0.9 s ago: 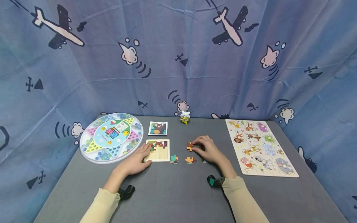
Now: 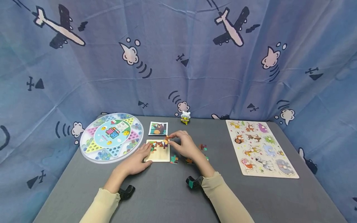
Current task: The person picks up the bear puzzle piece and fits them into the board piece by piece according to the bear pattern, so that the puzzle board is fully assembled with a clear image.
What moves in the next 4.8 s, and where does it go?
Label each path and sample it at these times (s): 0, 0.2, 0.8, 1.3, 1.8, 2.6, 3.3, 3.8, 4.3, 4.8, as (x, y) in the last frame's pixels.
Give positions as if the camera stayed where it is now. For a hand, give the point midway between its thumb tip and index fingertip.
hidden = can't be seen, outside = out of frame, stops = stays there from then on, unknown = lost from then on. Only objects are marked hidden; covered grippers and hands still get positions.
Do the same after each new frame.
brown and orange bear chest puzzle piece: (167, 139) (161, 143) (157, 150) stops
right hand: (175, 140) (169, 143) (166, 149) (165, 150) (165, 149) (165, 150) (172, 142) (205, 135) (213, 143) (211, 147)

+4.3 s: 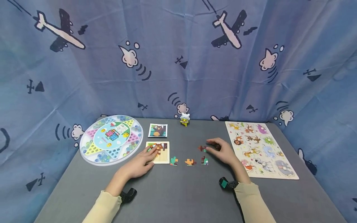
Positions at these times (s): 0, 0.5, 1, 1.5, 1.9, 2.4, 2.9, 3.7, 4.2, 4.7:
brown and dark teal edge puzzle piece: (202, 149) (202, 149) (202, 148) (202, 148) (200, 147) (193, 139) (179, 136) (164, 145) (164, 149) (164, 151)
right hand: (212, 144) (210, 148) (210, 148) (210, 148) (210, 146) (202, 139) (187, 137) (171, 143) (171, 148) (171, 152)

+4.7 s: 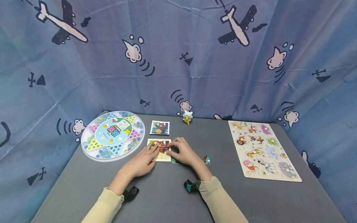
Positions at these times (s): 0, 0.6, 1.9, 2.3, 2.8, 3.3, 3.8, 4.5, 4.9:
right hand: (173, 150) (173, 149) (173, 150) (173, 149) (183, 144) (188, 153) (187, 161) stops

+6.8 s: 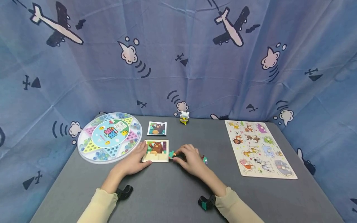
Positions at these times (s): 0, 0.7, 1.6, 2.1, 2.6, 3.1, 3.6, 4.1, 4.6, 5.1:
teal and orange corner puzzle piece: (172, 154) (151, 154) (150, 155) stops
right hand: (180, 157) (160, 156) (157, 156) (157, 156) (158, 156) (160, 152) (184, 139) (200, 149) (199, 157) (199, 161)

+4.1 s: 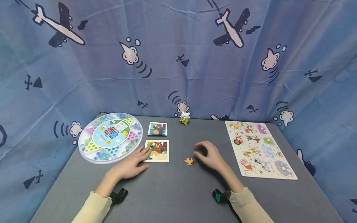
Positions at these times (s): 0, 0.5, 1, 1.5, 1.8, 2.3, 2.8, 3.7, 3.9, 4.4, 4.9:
orange and brown bear belly puzzle piece: (190, 161) (190, 161) (190, 161) (190, 161) (190, 161) (190, 160) (190, 159) (174, 146) (165, 147) (156, 154) (156, 156)
right hand: (200, 149) (199, 157) (199, 161) (199, 161) (198, 161) (198, 161) (198, 159) (182, 148) (174, 148) (164, 156) (164, 157)

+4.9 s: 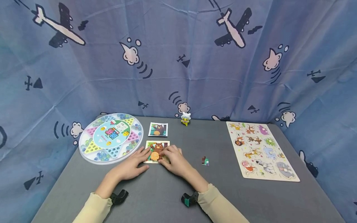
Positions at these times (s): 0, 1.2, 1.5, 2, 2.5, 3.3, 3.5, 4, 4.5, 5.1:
right hand: (165, 158) (165, 157) (165, 157) (165, 157) (165, 154) (207, 138) (212, 141) (215, 153) (213, 160) (213, 162)

